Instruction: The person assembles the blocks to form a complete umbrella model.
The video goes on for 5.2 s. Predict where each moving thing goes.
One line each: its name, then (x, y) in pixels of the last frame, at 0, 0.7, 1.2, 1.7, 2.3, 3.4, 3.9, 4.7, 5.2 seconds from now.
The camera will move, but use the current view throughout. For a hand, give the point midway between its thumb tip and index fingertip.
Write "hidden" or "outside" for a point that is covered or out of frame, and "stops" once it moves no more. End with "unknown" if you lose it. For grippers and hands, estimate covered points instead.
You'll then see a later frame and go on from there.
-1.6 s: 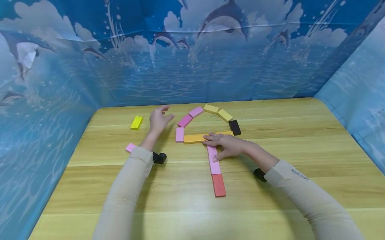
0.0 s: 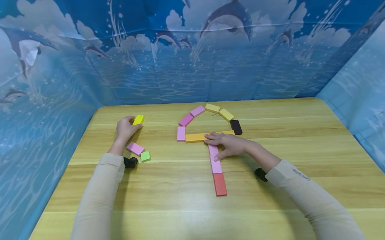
bright yellow rectangular block: (138, 121) (139, 121) (141, 121) (147, 124) (157, 133) (189, 172) (197, 183) (204, 193) (208, 198)
left hand: (144, 120) (144, 122) (146, 122) (152, 125) (163, 134) (195, 172) (203, 184) (209, 194) (212, 198)

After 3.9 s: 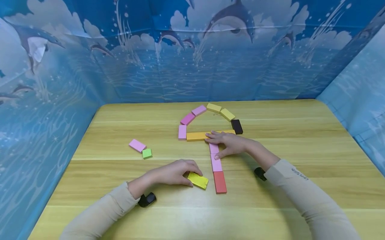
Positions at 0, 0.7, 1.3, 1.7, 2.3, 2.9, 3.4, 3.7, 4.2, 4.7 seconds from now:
bright yellow rectangular block: (198, 180) (205, 190) (208, 195) stops
left hand: (204, 181) (210, 191) (213, 195) (214, 197) (215, 197) (213, 194) (189, 167) (166, 152) (147, 146) (145, 146)

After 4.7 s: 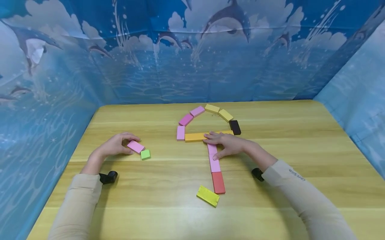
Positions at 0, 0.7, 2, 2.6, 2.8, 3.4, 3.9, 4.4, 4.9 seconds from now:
light pink rectangular block: (136, 147) (135, 146) (136, 144) (140, 144) (142, 144) (146, 146) (154, 150) (165, 159) (176, 167)
left hand: (143, 147) (144, 147) (143, 145) (147, 145) (149, 145) (154, 147) (162, 151) (172, 160) (183, 169)

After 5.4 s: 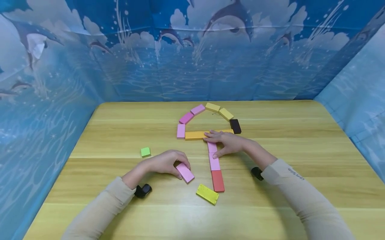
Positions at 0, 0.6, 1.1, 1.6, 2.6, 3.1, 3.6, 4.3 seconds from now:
light pink rectangular block: (185, 173) (188, 177) (189, 179) stops
left hand: (191, 174) (195, 179) (196, 180) (196, 181) (193, 176) (179, 168) (162, 153) (152, 150)

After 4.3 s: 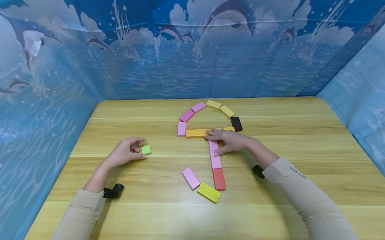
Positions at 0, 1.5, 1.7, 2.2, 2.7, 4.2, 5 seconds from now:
small green square block: (146, 150) (156, 151) (159, 152) (168, 155) (176, 157) (184, 164) (184, 165)
left hand: (153, 149) (161, 152) (164, 153) (173, 156) (181, 158) (191, 164) (191, 164)

